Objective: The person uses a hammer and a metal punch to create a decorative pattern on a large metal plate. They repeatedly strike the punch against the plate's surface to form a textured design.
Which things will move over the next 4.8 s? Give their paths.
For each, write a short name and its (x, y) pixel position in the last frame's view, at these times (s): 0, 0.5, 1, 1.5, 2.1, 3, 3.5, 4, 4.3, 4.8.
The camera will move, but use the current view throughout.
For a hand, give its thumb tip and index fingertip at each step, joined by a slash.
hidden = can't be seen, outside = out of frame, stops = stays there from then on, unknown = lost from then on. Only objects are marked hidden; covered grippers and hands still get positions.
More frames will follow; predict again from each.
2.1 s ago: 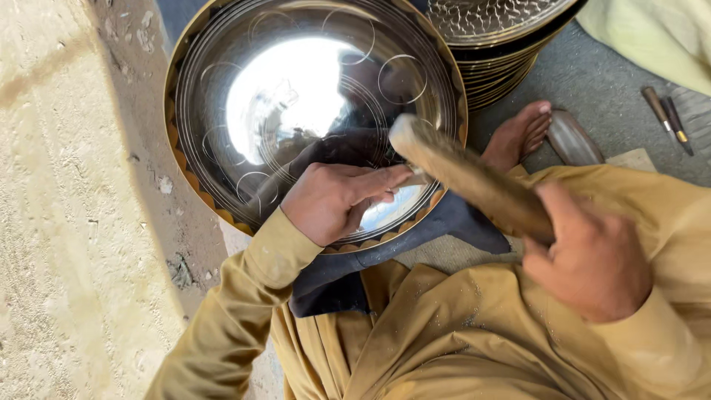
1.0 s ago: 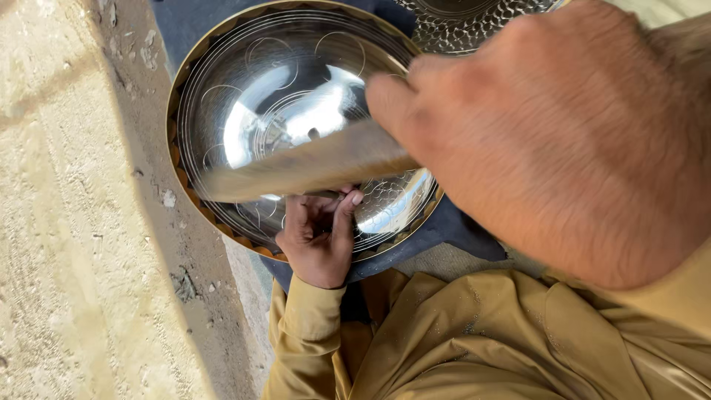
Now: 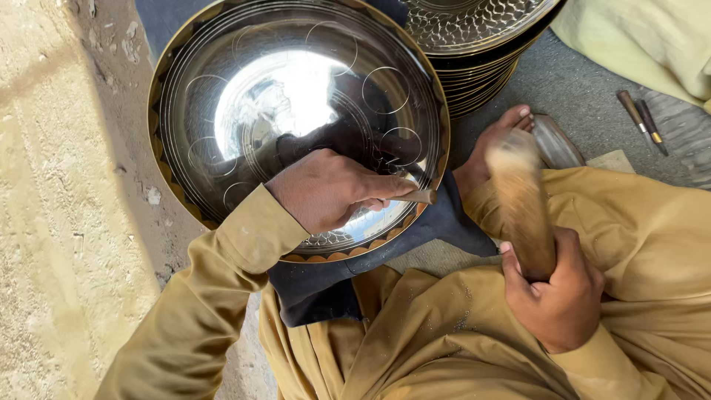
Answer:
large gold-rimmed metal plate: (299, 126) (299, 126) (299, 126) (299, 126) (299, 126) (299, 126) (299, 126) (299, 126) (299, 126) (340, 228)
wooden stick mallet: (524, 217) (478, 191) (441, 147) (416, 141) (397, 144) (583, 242) (488, 186) (559, 156) (535, 144) (472, 177)
small metal punch: (411, 196) (375, 184) (323, 182) (310, 191) (293, 202) (279, 329) (290, 318) (285, 288) (282, 268) (275, 299)
left hand: (376, 203)/(414, 184) (351, 196)/(379, 161) (342, 196)/(321, 177) (331, 203)/(313, 183) (333, 202)/(311, 185) (277, 319)/(262, 294) (300, 304)/(271, 282) (266, 277)/(258, 274) (291, 255)/(286, 243) (283, 279)/(268, 272)
right hand: (503, 249)/(524, 229) (507, 234)/(516, 197) (505, 183)/(490, 132) (504, 166)/(484, 120) (457, 128)/(445, 82) (587, 297)/(613, 251) (498, 219)/(515, 168) (598, 214)/(605, 143) (535, 194)/(560, 134) (485, 216)/(490, 172)

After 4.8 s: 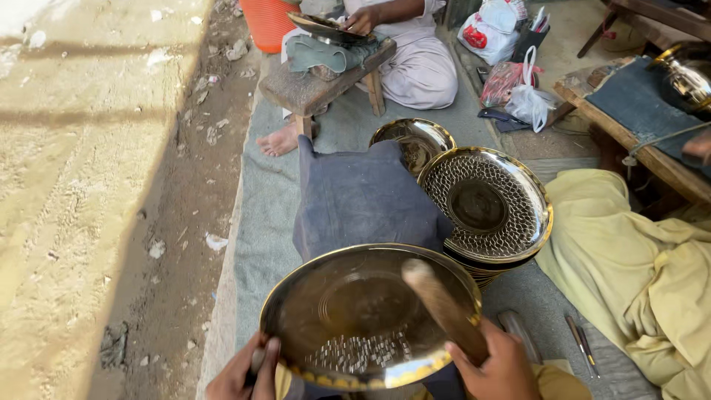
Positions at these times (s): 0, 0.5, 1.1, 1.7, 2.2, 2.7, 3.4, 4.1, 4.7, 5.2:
large gold-rimmed metal plate: (370, 314) (383, 275) (391, 257) stops
wooden stick mallet: (450, 314) (456, 291) (461, 296) (402, 265) (439, 251) (456, 282) (482, 385) (428, 261) (456, 339) (455, 323)
small metal punch: (257, 361) (271, 340) (364, 311) (337, 315) (357, 305) (369, 301) (417, 344) (359, 302) (398, 318) (390, 309)
left hand: (273, 345)/(260, 333) (290, 353)/(267, 332) (372, 330)/(364, 302) (365, 326)/(346, 319) (376, 321)/(359, 302) (378, 324)/(372, 299) (386, 348)/(417, 338) (374, 323)/(359, 297) (385, 335)/(401, 309) (382, 328)/(391, 299)
right hand: (452, 348)/(463, 316) (441, 318)/(452, 311) (472, 327)/(482, 292) (428, 276)/(412, 258) (466, 259)/(449, 238) (492, 310)/(467, 276) (459, 388)/(472, 369) (465, 284)/(452, 259) (473, 371)/(480, 334) (478, 348)/(475, 311)

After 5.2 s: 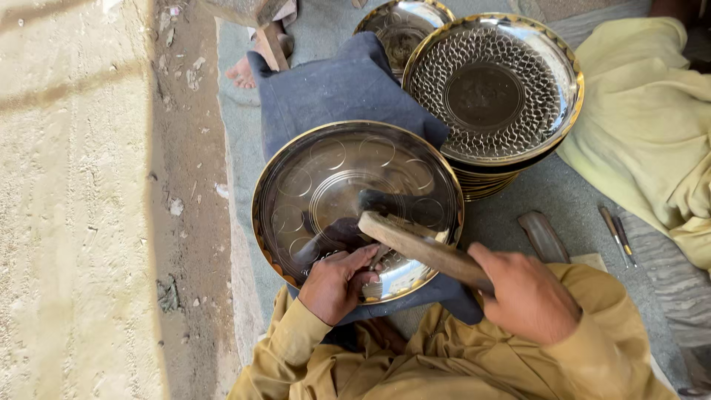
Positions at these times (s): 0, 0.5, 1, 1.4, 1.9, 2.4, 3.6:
wooden stick mallet: (450, 261) (434, 226) (423, 216) (408, 189) (445, 213) (448, 217) (438, 219)
small metal punch: (378, 256) (360, 251) (344, 256) (335, 257) (344, 257) (366, 248) (334, 256)
left hand: (372, 277)/(378, 246) (370, 271)/(353, 240) (360, 269)/(344, 248) (360, 270)/(334, 255) (363, 269)/(345, 250) (371, 272)/(368, 245) (359, 270)/(333, 252)
right hand: (476, 283)/(472, 245) (468, 248)/(445, 208) (440, 229)/(417, 207) (421, 200)/(400, 172) (444, 218)/(425, 198) (485, 251)/(463, 207) (434, 228)/(420, 213)

